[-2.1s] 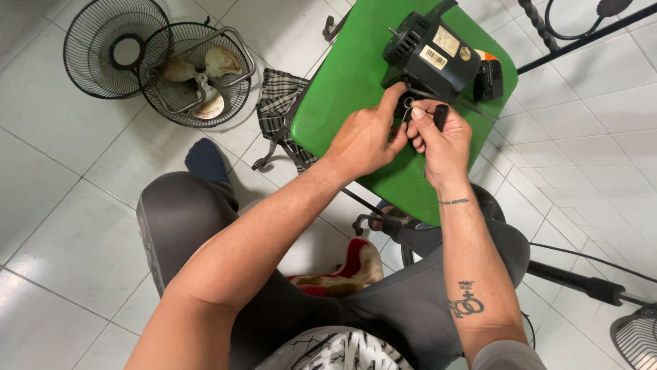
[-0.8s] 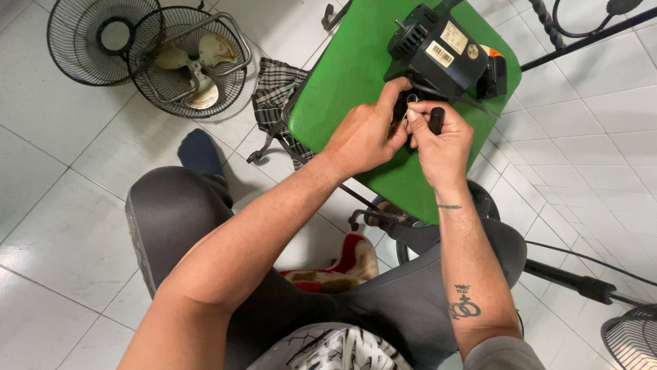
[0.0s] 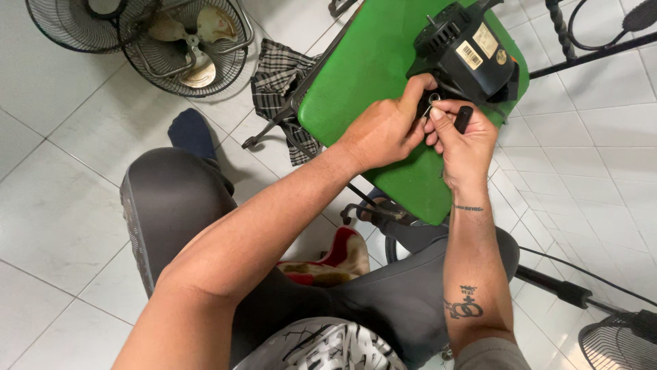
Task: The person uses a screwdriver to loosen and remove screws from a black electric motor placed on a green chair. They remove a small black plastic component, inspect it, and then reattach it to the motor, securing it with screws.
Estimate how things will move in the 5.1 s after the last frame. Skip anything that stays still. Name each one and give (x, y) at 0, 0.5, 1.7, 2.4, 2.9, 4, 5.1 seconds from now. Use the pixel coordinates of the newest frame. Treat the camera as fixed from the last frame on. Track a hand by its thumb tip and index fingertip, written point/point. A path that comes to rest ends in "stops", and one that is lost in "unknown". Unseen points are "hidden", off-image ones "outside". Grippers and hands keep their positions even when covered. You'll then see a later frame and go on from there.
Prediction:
black electric fan motor: (465, 51) (467, 53) (466, 53) (465, 54) (466, 58) (474, 64) (474, 64)
black plastic hinge bracket: (509, 84) (509, 84) (509, 84) (509, 84) (509, 84) (509, 84) (524, 137)
black-handled screwdriver: (463, 119) (462, 120) (448, 123) (456, 126) (468, 132) (558, 116) (549, 176)
left hand: (426, 123)/(428, 80) (426, 124)/(428, 80) (426, 125)/(429, 80) (426, 124)/(421, 93) (405, 134)/(420, 95) (401, 117)/(401, 114) (396, 109)/(398, 102)
right hand: (435, 110)/(436, 105) (432, 111)/(435, 104) (436, 113)/(439, 106) (435, 109)/(439, 107) (450, 113)/(449, 109) (535, 99)/(547, 96) (524, 160)/(549, 129)

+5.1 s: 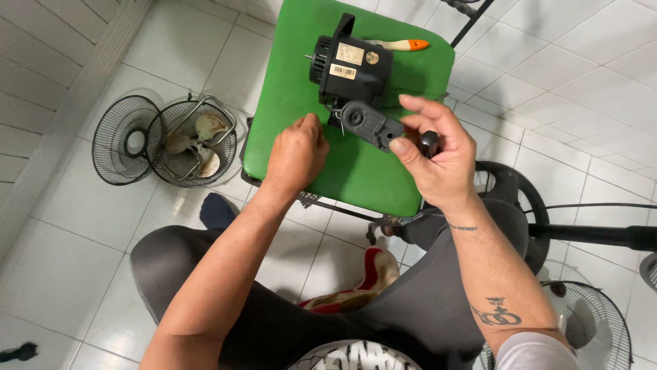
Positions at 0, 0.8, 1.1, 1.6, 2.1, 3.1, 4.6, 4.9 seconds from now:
black plastic hinge bracket: (373, 125) (361, 149) (364, 147) (375, 158) (402, 124) (380, 148) (371, 157) (371, 158)
black-handled screwdriver: (428, 144) (403, 169) (407, 164) (411, 166) (436, 138) (415, 156) (404, 161) (403, 161)
left hand: (318, 136)/(314, 132) (343, 150)/(343, 130) (342, 150)/(342, 131) (343, 156)/(340, 129) (316, 122)/(306, 101) (332, 140)/(323, 106) (339, 155)/(325, 108) (343, 157)/(326, 108)
right hand: (393, 141)/(405, 104) (372, 154)/(381, 127) (370, 156)/(383, 127) (370, 162)/(385, 137) (401, 136)/(413, 113) (378, 158)/(389, 134) (373, 170)/(377, 142) (372, 171)/(377, 144)

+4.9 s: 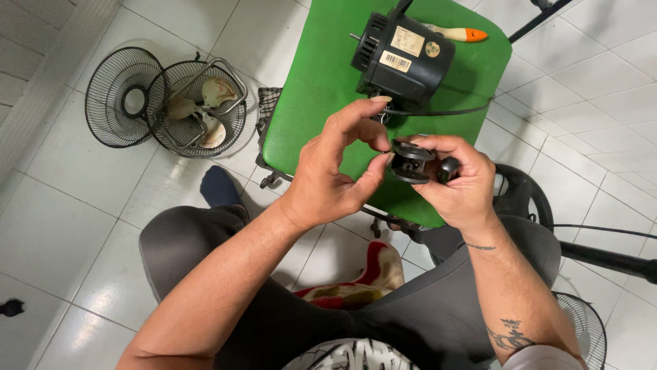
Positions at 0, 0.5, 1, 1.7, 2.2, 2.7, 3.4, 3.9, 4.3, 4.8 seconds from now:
black plastic hinge bracket: (412, 161) (452, 139) (425, 155) (417, 159) (416, 160) (415, 156) (418, 142) (385, 124) (386, 129) (398, 157)
black-handled screwdriver: (448, 169) (489, 151) (465, 163) (458, 166) (457, 167) (456, 164) (452, 161) (424, 178) (425, 194) (453, 168)
left hand: (383, 161)/(375, 104) (346, 121)/(315, 56) (369, 134)/(337, 65) (362, 131)/(346, 73) (359, 127)/(349, 75) (362, 134)/(355, 89) (390, 169)/(383, 117) (381, 154)/(366, 100) (386, 157)/(374, 105) (394, 184)/(387, 136)
right hand: (409, 175)/(419, 144) (444, 150)/(462, 125) (419, 162)/(437, 138) (413, 167)/(431, 140) (412, 168)/(428, 142) (412, 167)/(428, 139) (409, 159)/(429, 131) (387, 171)/(426, 134) (393, 164)/(408, 159) (424, 154)/(429, 149)

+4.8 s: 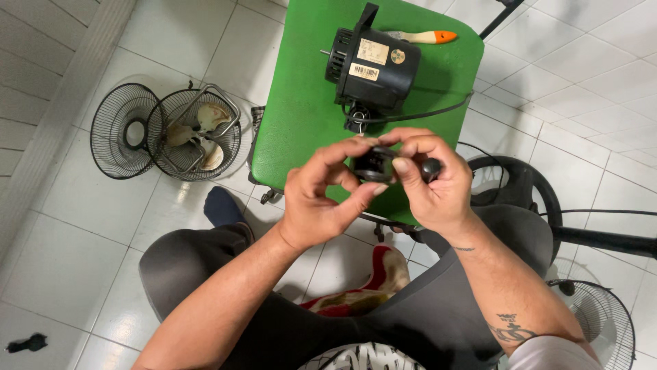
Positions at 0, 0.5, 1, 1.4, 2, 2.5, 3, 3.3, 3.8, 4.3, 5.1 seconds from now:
black plastic hinge bracket: (375, 164) (394, 195) (396, 210) (394, 216) (389, 211) (387, 210) (387, 209) (388, 208) (392, 216) (398, 224) (389, 216)
black-handled screwdriver: (429, 170) (436, 223) (446, 242) (437, 251) (433, 246) (431, 245) (432, 240) (438, 235) (427, 241) stops
left hand: (374, 190)/(361, 146) (382, 214)/(387, 180) (394, 240)/(380, 157) (386, 246)/(369, 153) (383, 242)/(356, 142) (380, 239)/(353, 135) (386, 235)/(351, 145) (386, 235)/(343, 153) (389, 244)/(335, 160) (396, 258)/(342, 187) (387, 244)/(336, 165)
right hand: (399, 159)/(404, 153) (402, 190)/(411, 181) (416, 201)/(422, 209) (408, 208)/(411, 212) (401, 216)/(404, 205) (402, 228)/(403, 203) (399, 214)/(401, 196) (391, 210)/(403, 196) (399, 230)/(403, 201) (406, 209)/(413, 206) (400, 233)/(400, 200)

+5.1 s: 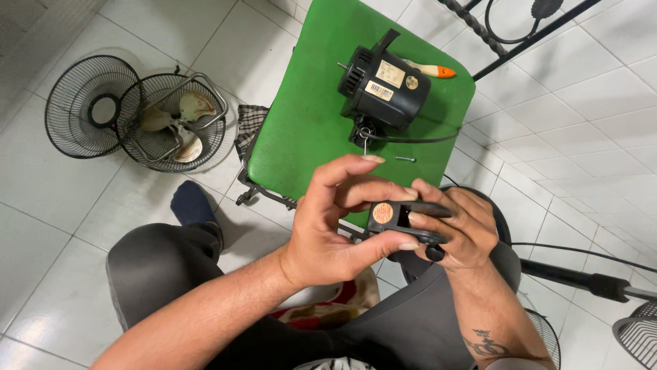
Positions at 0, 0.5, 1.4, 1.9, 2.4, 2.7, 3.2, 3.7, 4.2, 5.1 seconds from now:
black plastic hinge bracket: (406, 220) (411, 221) (398, 131) (409, 152) (408, 145) (409, 135) (413, 148) (416, 162) (427, 156) (435, 152)
black-handled screwdriver: (435, 252) (437, 252) (421, 139) (416, 173) (419, 171) (430, 175) (439, 190) (437, 190) (424, 190) (467, 173)
left hand: (402, 246)/(369, 164) (398, 252)/(373, 174) (398, 144)/(384, 92) (387, 164)/(410, 131) (369, 149)/(396, 116) (382, 155)/(384, 116) (394, 164)/(387, 111) (398, 170)/(393, 141) (400, 190)/(392, 133) (351, 162)/(373, 171)
right hand: (409, 239)/(413, 208) (405, 238)/(412, 213) (397, 134)/(405, 121) (409, 156)/(399, 127) (407, 159)/(408, 126) (416, 161)/(418, 127) (422, 174)/(430, 149) (427, 166)/(426, 150) (441, 153)/(420, 134) (447, 150)/(449, 134)

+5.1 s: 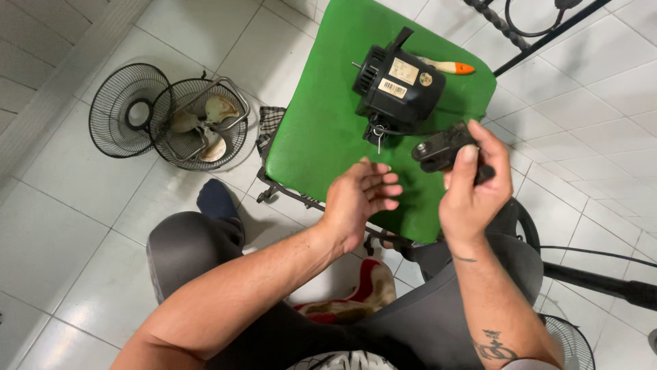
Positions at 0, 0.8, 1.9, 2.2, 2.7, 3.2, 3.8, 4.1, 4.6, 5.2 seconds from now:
black electric fan motor: (400, 84) (400, 84) (400, 84) (400, 84) (385, 86) (386, 70) (381, 65) (382, 64) (381, 61) (395, 75)
black plastic hinge bracket: (443, 148) (403, 157) (384, 163) stops
black-handled screwdriver: (483, 173) (428, 145) (366, 192) hidden hidden hidden hidden hidden (448, 121) (479, 101)
left hand: (364, 161)/(386, 171) (325, 122)/(326, 114) (242, 118)/(242, 103) (292, 135)/(290, 118) (376, 146)/(366, 104) (404, 116)/(378, 85) (408, 121)/(379, 87) (407, 120)/(380, 83) (404, 118)/(394, 80) (420, 129)/(353, 39)
right hand: (462, 148)/(464, 132) (410, 135)/(416, 132) (345, 187)/(350, 181) (397, 148)/(403, 130) (399, 104)/(418, 59) (418, 86)/(432, 54) (417, 90)/(427, 62) (417, 88)/(427, 63) (413, 116)/(442, 75) (472, 71)/(463, 76)

